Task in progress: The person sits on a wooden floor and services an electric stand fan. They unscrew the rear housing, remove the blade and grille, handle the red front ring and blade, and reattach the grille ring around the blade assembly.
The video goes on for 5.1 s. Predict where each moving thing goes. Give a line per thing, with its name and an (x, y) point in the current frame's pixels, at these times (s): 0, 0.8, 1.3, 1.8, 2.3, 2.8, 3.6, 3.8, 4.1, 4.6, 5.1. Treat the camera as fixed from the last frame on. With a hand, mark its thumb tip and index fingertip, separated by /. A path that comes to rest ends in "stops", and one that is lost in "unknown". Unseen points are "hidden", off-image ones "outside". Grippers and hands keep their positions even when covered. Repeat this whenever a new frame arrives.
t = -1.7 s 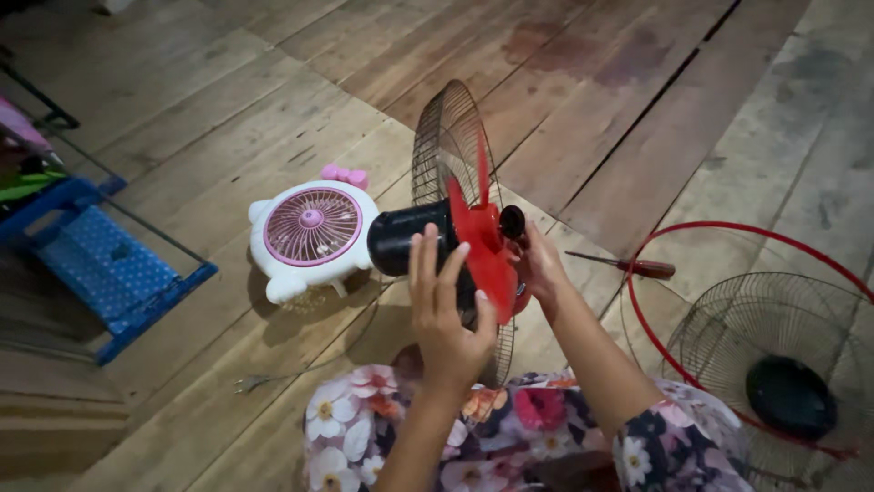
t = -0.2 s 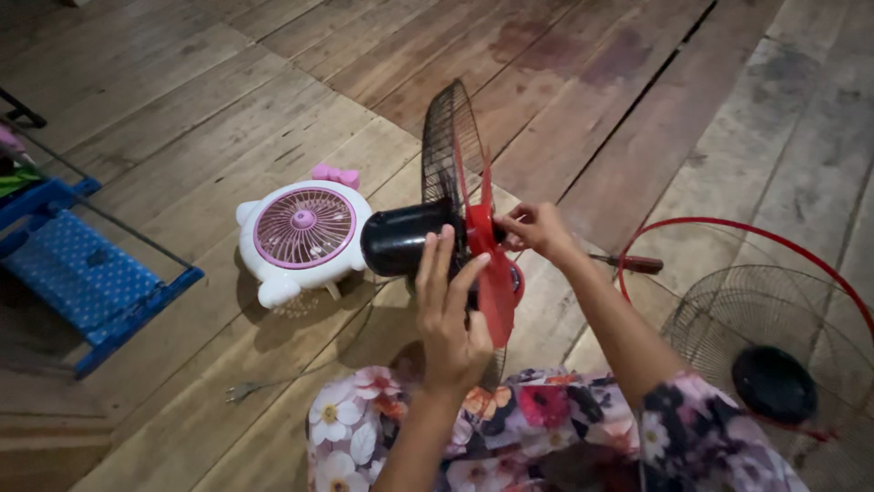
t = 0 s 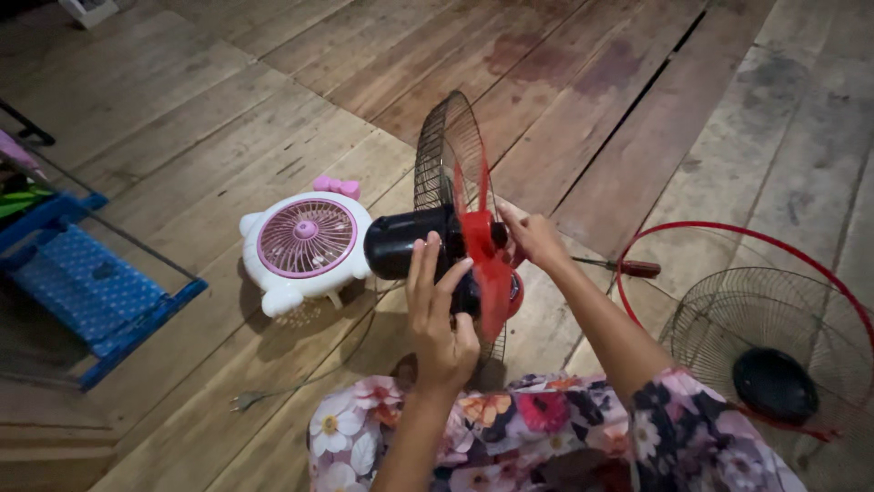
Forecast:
red-handled screwdriver: (616, 267) (616, 267) (620, 263) (578, 246) (572, 239) (562, 228) (517, 243) (626, 246) (618, 247) (564, 248) (515, 249)
left hand: (453, 312)/(465, 259) (418, 353)/(360, 277) (414, 364)/(355, 282) (433, 341)/(379, 264) (439, 319)/(390, 251) (440, 320)/(391, 251) (435, 327)/(386, 257) stops
right hand: (503, 209)/(507, 244) (562, 276)/(572, 272) (569, 270)/(588, 272) (562, 274)/(561, 265) (539, 279)/(525, 287) (533, 272)/(527, 283) (516, 278)/(513, 295) (547, 265)/(537, 284) (554, 268)/(546, 284) (526, 275)/(525, 295) (507, 274)/(505, 295)

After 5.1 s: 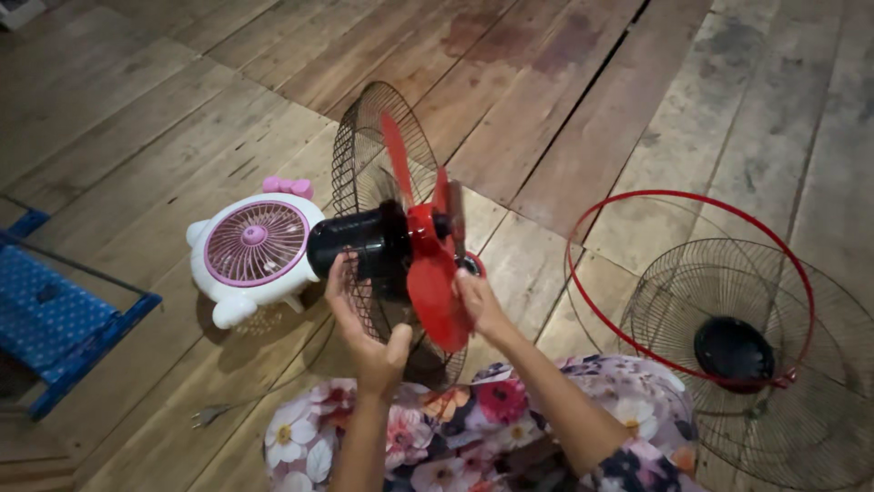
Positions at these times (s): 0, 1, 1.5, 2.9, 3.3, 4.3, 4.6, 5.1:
black fan with red blades: (407, 238) (404, 234) (405, 232) (425, 247) (426, 242) stops
black blade cap nut: (441, 224) (442, 223) (433, 239) (431, 253) stops
red-handled screwdriver: (460, 243) (497, 239) (539, 280) hidden hidden (534, 287) stops
red plastic grille ring: (690, 287) (690, 287) (690, 287) (690, 287) (690, 287) (659, 279) (658, 289) outside
left hand: (394, 324)/(338, 257) (386, 328)/(325, 254) (290, 290)/(288, 192) (296, 291)/(270, 284) (341, 356)/(276, 329) outside/(598, 443) (561, 358)/(548, 363) (591, 326)/(599, 306)
right hand: (476, 262)/(475, 283) (497, 264)/(487, 281) (526, 287)/(534, 298) (529, 239)/(533, 236) (526, 241)/(518, 238) (721, 359)/(789, 379) (726, 377)/(731, 375) (802, 430)/(825, 430)

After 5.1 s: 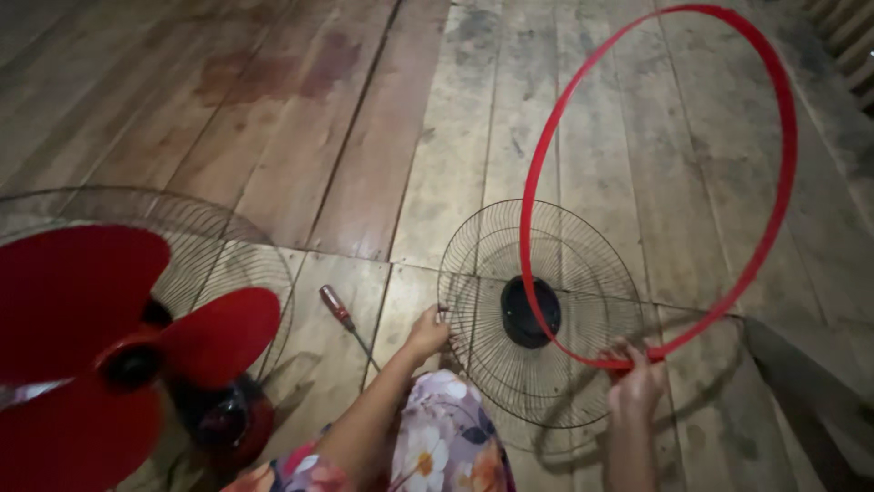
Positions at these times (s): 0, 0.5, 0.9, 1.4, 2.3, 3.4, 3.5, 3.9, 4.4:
red plastic grille ring: (658, 187) (531, 230) (379, 156) (214, 352) outside outside outside outside outside
left hand: (450, 324)/(452, 301) (419, 321)/(415, 301) (205, 365)/(254, 311) outside (134, 432)/(123, 401) outside/(153, 470) outside/(167, 471) outside/(165, 466) outside/(170, 485)
right hand: (632, 342)/(648, 334) (590, 303)/(600, 296) (479, 296)/(487, 284) (318, 195)/(313, 178) (252, 367)/(237, 335) (216, 463)/(200, 432) (206, 483)/(187, 450) (217, 476)/(185, 453) (221, 475)/(201, 451)

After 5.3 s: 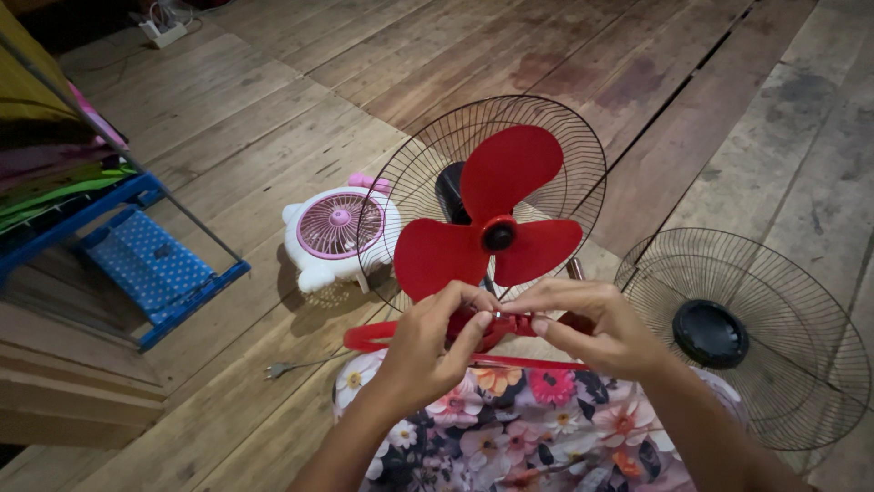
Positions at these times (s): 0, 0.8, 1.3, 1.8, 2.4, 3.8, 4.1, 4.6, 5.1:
left hand: (487, 313)/(485, 305) (492, 331)/(479, 315) (486, 337)/(480, 320) (497, 346)/(498, 330) (500, 338)/(475, 293) (470, 357)/(469, 326) (466, 354)/(468, 337) (468, 354)/(461, 338) (466, 350)/(457, 335)
right hand: (539, 326)/(512, 309) (510, 328)/(489, 317) (521, 321)/(506, 318) (507, 337)/(490, 322) (510, 338)/(491, 329) (513, 347)/(496, 340) (506, 348)/(490, 339) (498, 346)/(482, 337) (496, 344)/(481, 333)

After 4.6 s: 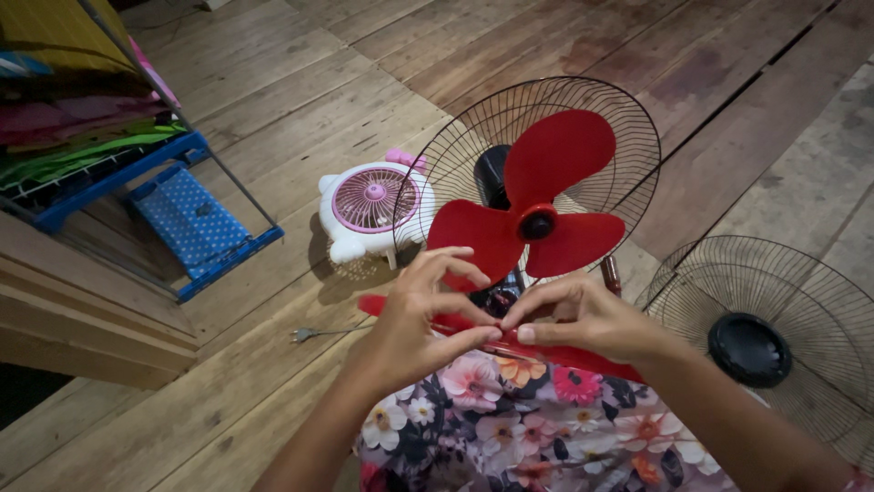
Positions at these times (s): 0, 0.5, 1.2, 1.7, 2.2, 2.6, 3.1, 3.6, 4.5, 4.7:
red plastic grille ring: (508, 340) (509, 337) (504, 334) (509, 337) (521, 338) (520, 339) (532, 279) (614, 352) (424, 412) (427, 416)
left hand: (493, 340)/(487, 323) (491, 335)/(483, 320) (490, 340)/(487, 297) (478, 314)/(480, 308) (499, 307)/(488, 306) (501, 315)/(493, 315) (502, 241)/(496, 242) (533, 311)/(521, 244) (499, 310)/(488, 289) (517, 327)/(508, 305)
right hand: (523, 336)/(507, 325) (521, 333)/(506, 320) (514, 328)/(499, 316) (520, 322)/(504, 311) (509, 321)/(508, 293) (516, 331)/(520, 320) (517, 286)/(533, 256) (643, 231)/(591, 238) (538, 297)/(520, 270) (550, 306)/(538, 291)

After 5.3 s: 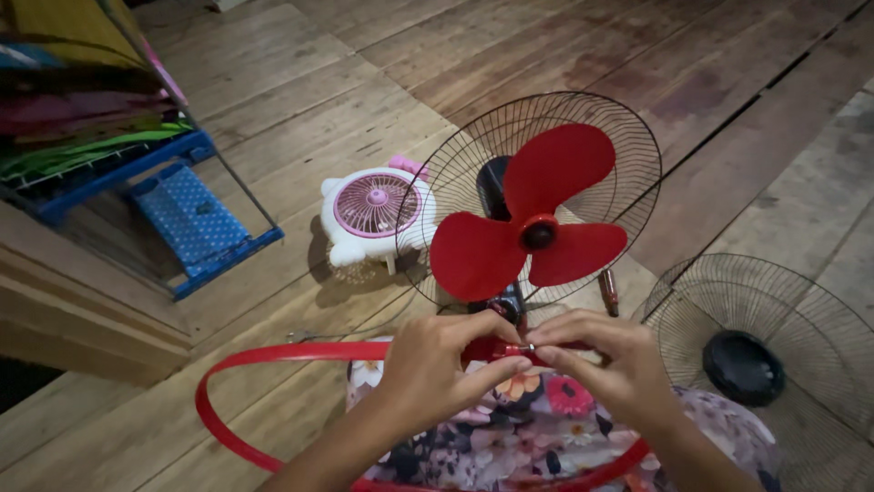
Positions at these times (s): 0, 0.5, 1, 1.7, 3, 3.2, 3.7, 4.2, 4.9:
red plastic grille ring: (423, 420) (420, 420) (421, 422) (420, 424) (420, 423) (427, 422) (412, 434) (427, 438) (426, 436)
left hand: (526, 366)/(507, 344) (514, 364)/(498, 346) (520, 368)/(507, 348) (528, 368)/(514, 350) (536, 377)/(519, 357) (535, 378)/(518, 358) (525, 392)/(503, 376) (532, 402)/(522, 380) (533, 398)/(512, 377)
right hand: (546, 353)/(540, 342) (548, 355)/(541, 336) (543, 357)/(535, 337) (543, 350)/(539, 337) (539, 354)/(538, 343) (560, 366)/(551, 346) (536, 376)/(536, 368) (549, 390)/(545, 375) (559, 393)/(553, 373)

